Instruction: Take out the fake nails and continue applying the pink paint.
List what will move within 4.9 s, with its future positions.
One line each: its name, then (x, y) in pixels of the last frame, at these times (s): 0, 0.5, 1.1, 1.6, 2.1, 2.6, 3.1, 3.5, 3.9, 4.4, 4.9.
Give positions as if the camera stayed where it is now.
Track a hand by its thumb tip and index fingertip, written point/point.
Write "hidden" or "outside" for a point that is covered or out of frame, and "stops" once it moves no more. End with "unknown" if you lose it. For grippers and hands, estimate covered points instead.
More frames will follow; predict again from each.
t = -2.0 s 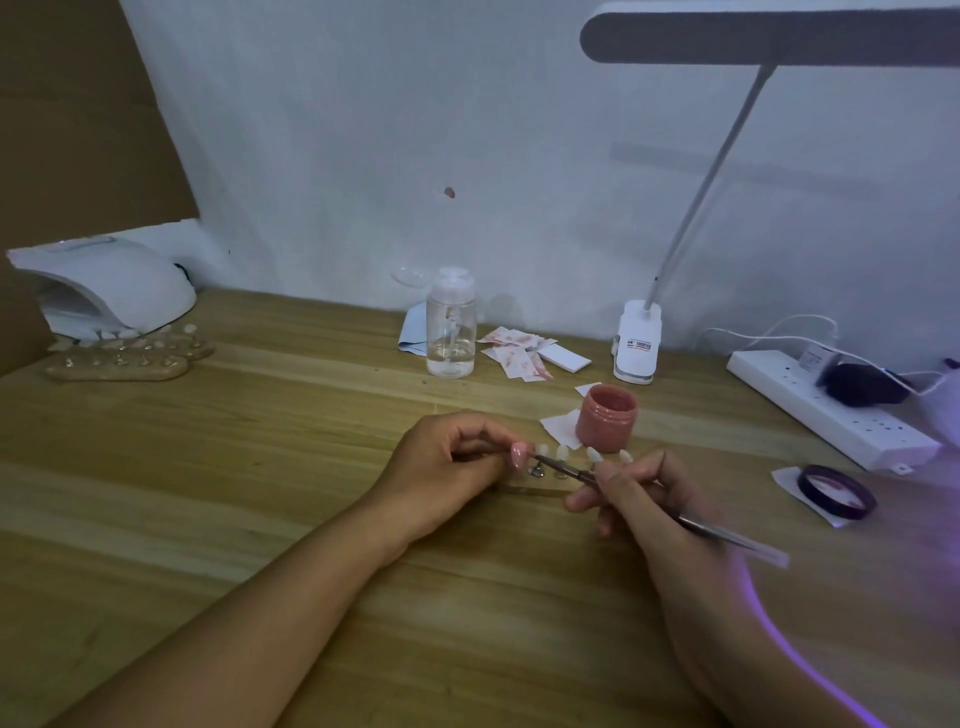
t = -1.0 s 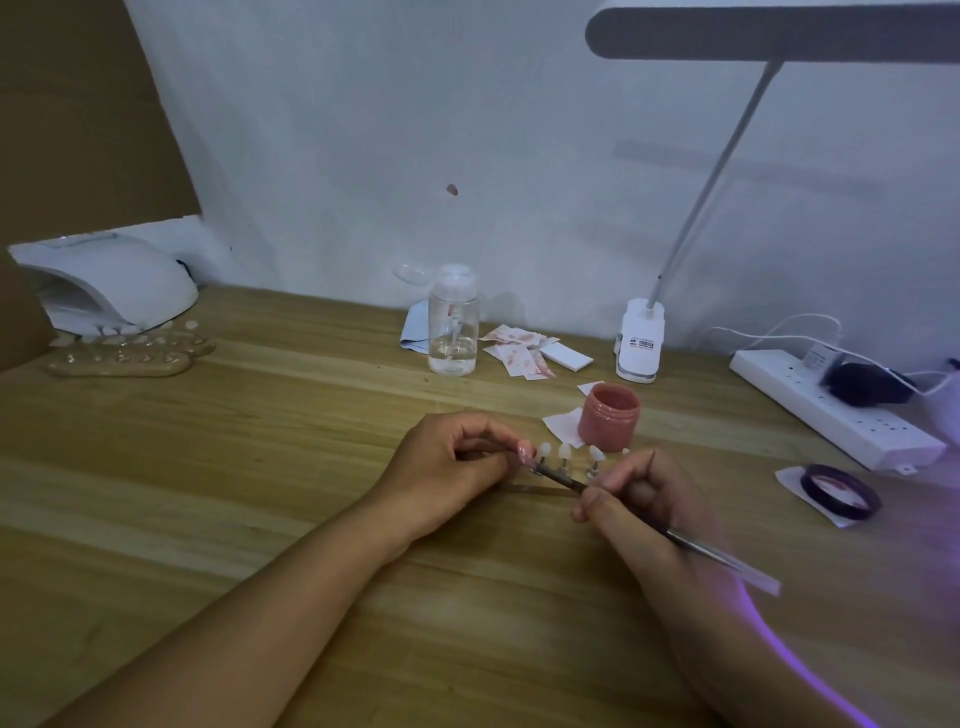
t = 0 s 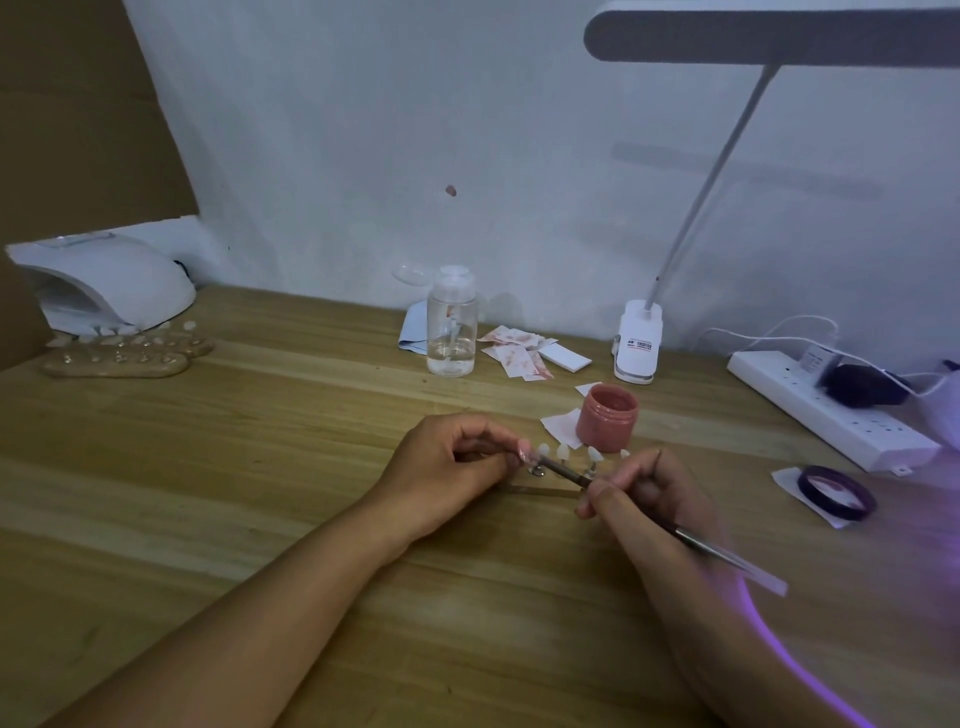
thin nail brush with clear end: (658, 524) (653, 520) (680, 378) (707, 434) (659, 536) (643, 546) (658, 554) (654, 532) (651, 535) (660, 527) (673, 545)
left hand: (517, 462)/(532, 453) (516, 461)/(530, 453) (515, 467)/(531, 459) (545, 482)/(531, 447) (547, 470)/(544, 468) stops
right hand: (586, 487)/(605, 492) (588, 480)/(603, 492) (641, 377)/(641, 389) (654, 395)/(658, 399) (591, 501)/(610, 490) (575, 516)/(592, 493) (583, 517)/(603, 491) (583, 497)/(599, 489) (580, 501)/(595, 496) (589, 491)/(604, 491) (591, 500)/(608, 490)

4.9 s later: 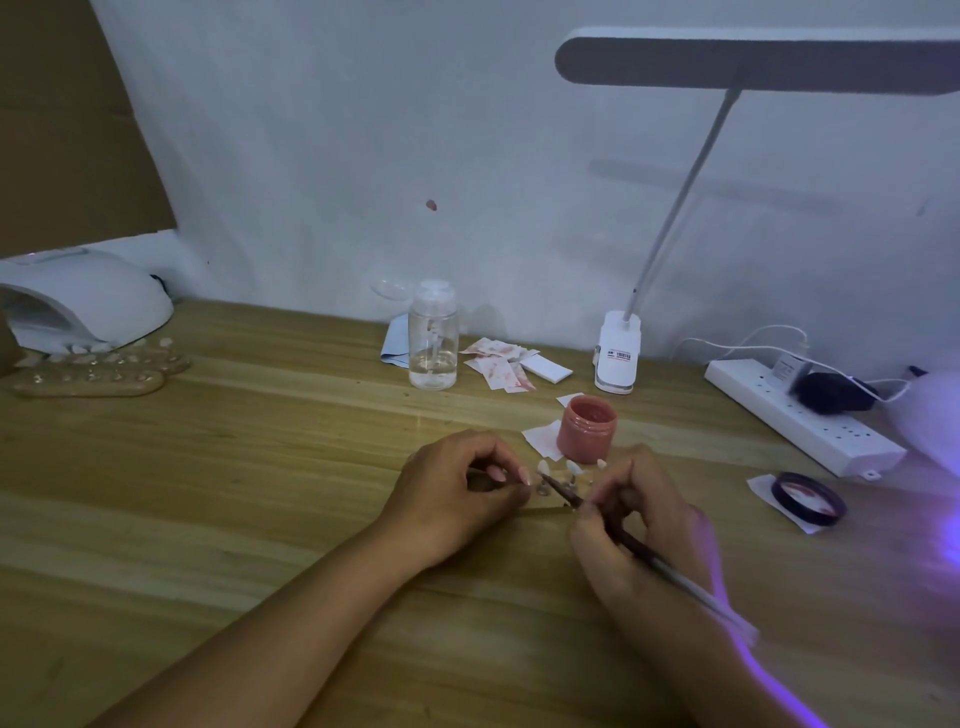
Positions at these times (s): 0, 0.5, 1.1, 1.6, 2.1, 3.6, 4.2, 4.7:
thin nail brush with clear end: (648, 557) (658, 540) (688, 412) (636, 399) (660, 507) (682, 536) (695, 524) (646, 401)
left hand: (530, 490)/(528, 484) (535, 481)/(513, 455) (523, 506)/(509, 456) (520, 507)/(517, 452) stops
right hand: (568, 513)/(584, 504) (591, 492)/(606, 481) (667, 405)/(670, 406) (603, 395)/(610, 417) (625, 484)/(613, 481) (616, 500)/(621, 516) (632, 485)/(636, 491) (613, 388)/(613, 402)

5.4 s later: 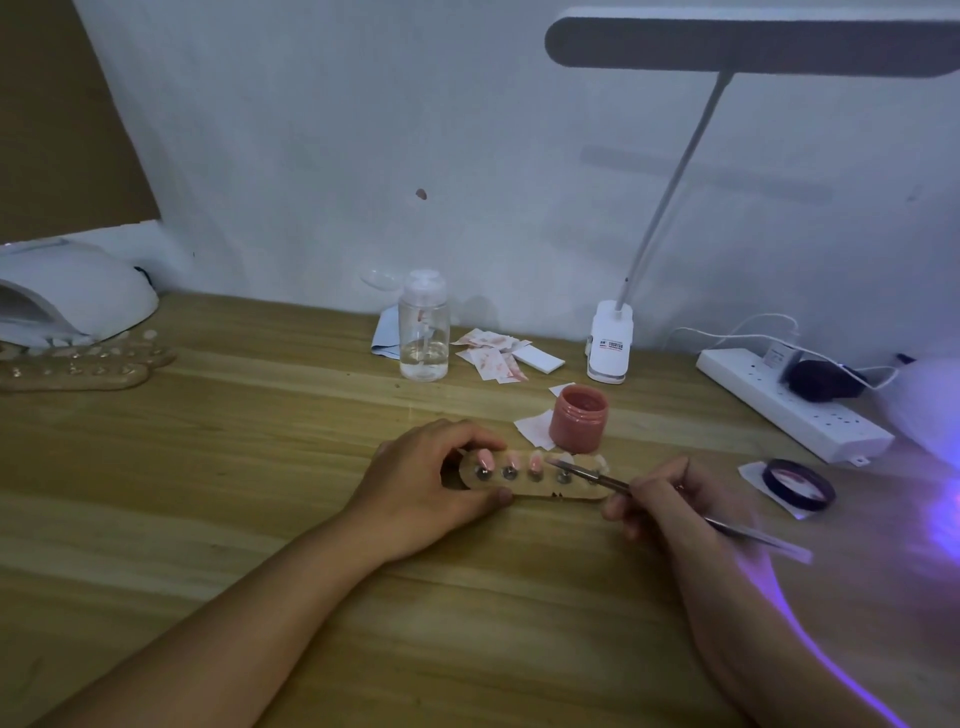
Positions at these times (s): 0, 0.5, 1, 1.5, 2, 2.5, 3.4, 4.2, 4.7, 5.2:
thin nail brush with clear end: (681, 510) (670, 512) (662, 511) (661, 515) (675, 512) (684, 524) (671, 554) (693, 527) (665, 528) (652, 529)
right hand: (624, 480)/(629, 499) (615, 483)/(620, 492) (603, 489)/(612, 492) (607, 489)/(614, 494) (625, 476)/(633, 491) (619, 480)/(635, 493) (596, 512)/(623, 505) (628, 477)/(649, 482) (605, 484)/(630, 497) (589, 494)/(611, 504)

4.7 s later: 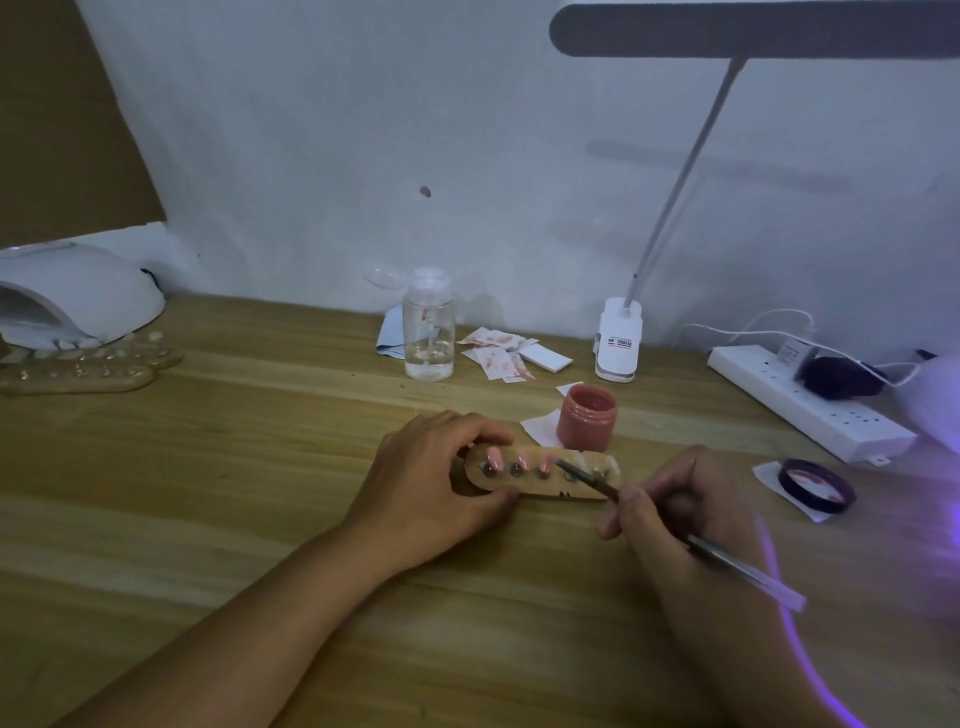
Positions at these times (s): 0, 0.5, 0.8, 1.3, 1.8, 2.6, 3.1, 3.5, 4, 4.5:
thin nail brush with clear end: (678, 533) (664, 533) (665, 533) (678, 543) (664, 554) (716, 398) (683, 434) (638, 522) (624, 537) (622, 543)
fake nail on metal peg: (576, 464) (571, 463) (571, 462) (573, 474) (580, 472) (568, 469) (565, 465) (572, 474) (588, 489) (587, 488)
left hand: (519, 490)/(516, 436) (513, 490)/(513, 450) (515, 490)/(514, 446) (514, 494)/(515, 440) (520, 493)/(521, 439) (508, 490)/(505, 438) (504, 487)/(502, 439) (512, 498)/(511, 444) (523, 511)/(528, 459) (524, 513)/(528, 458)
right hand: (614, 487)/(640, 500) (598, 497)/(620, 507) (600, 499)/(622, 504) (610, 501)/(638, 505) (594, 524)/(620, 515) (657, 388)/(663, 396) (625, 401)/(627, 389) (575, 488)/(592, 462) (580, 502)/(588, 479) (584, 507)/(587, 477)

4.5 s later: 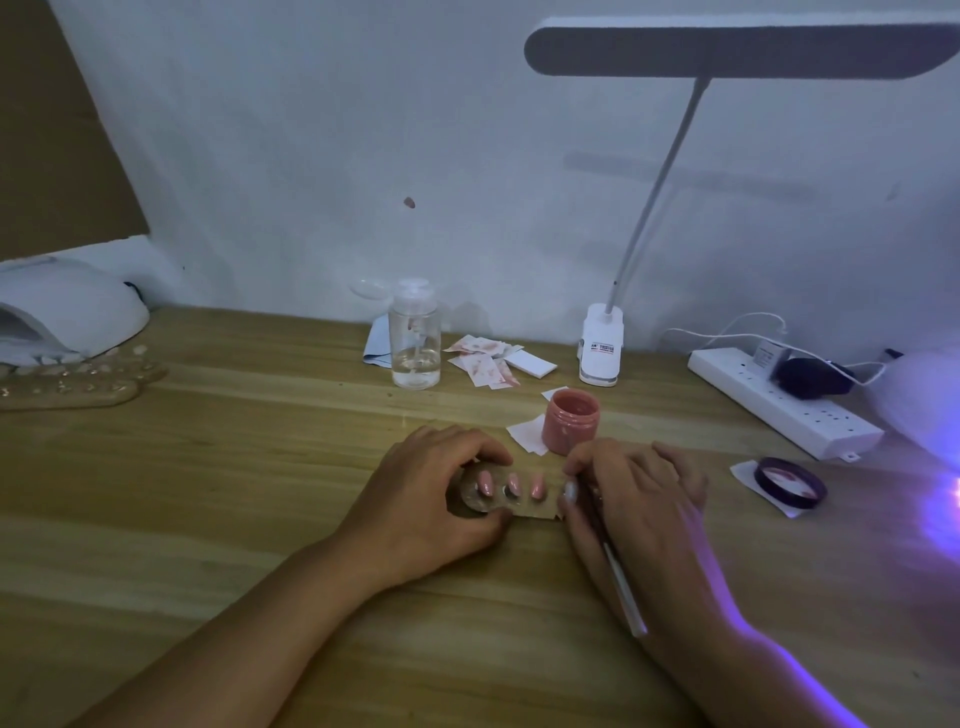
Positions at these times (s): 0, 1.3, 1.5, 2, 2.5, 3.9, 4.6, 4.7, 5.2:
thin nail brush with clear end: (605, 543) (669, 540) (682, 537) (677, 539) (688, 537) (686, 527) (687, 563) (687, 558) (702, 554)
oblong tan fake nail holder: (535, 492) (521, 474) (520, 474) (520, 474) (520, 474) hidden (526, 470) stops
fake nail on metal peg: (570, 491) (552, 476) (551, 474) (551, 473) (547, 481) (560, 465) (539, 479) stops
left hand: (509, 517)/(513, 463) (497, 493)/(497, 442) (496, 493)/(497, 444) (496, 493)/(498, 444) (497, 493)/(497, 445) (560, 495)/(571, 466) (520, 495)/(541, 492) (528, 493)/(540, 493) (532, 496)/(544, 489)
right hand: (568, 509)/(569, 480) (570, 500)/(584, 491) (580, 484)/(590, 482) (577, 490)/(588, 485) (587, 487)/(591, 493) (568, 492)/(595, 466) (577, 509)/(595, 491) (573, 504)/(590, 490) (584, 502)/(598, 506)

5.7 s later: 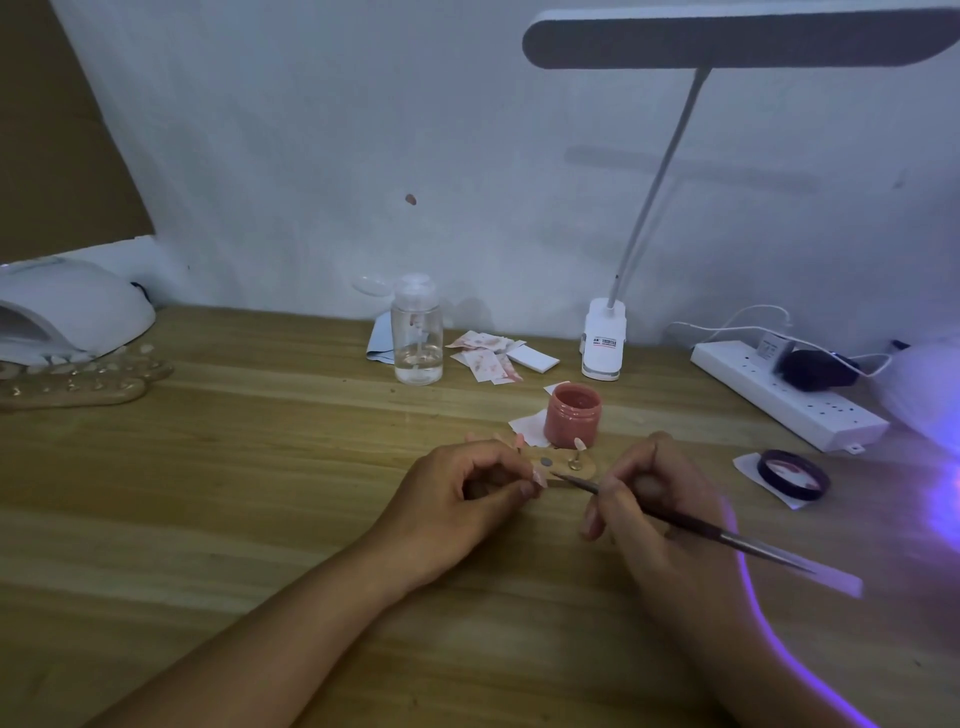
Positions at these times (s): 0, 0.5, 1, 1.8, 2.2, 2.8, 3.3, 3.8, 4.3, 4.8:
thin nail brush with clear end: (706, 531) (699, 513) (706, 514) (706, 501) (705, 501) (681, 512) (667, 530) (630, 541) (653, 519) (627, 521)
oblong tan fake nail holder: (528, 462) (528, 462) (528, 462) (528, 462) (528, 462) (528, 462) (528, 462) (528, 462) (529, 468) (542, 487)
fake nail on metal peg: (540, 477) (541, 476) (540, 474) (537, 477) (538, 478) (535, 477) (545, 472) (558, 492) (590, 472) (577, 480)
left hand: (534, 489)/(544, 485) (532, 489)/(541, 481) (532, 487)/(542, 479) (533, 487)/(542, 476) (536, 487)/(544, 479) (532, 493)/(542, 479) (534, 481)/(548, 477) (552, 496)/(554, 459) (498, 487)/(479, 432) (508, 512)/(516, 460)
right hand: (590, 479)/(604, 493) (583, 480)/(602, 490) (594, 476)/(610, 491) (606, 474)/(615, 491) (608, 475)/(617, 489) (573, 478)/(589, 492) (587, 471)/(586, 460) (550, 501)/(562, 458) (579, 497)/(611, 448) (569, 503)/(589, 462)

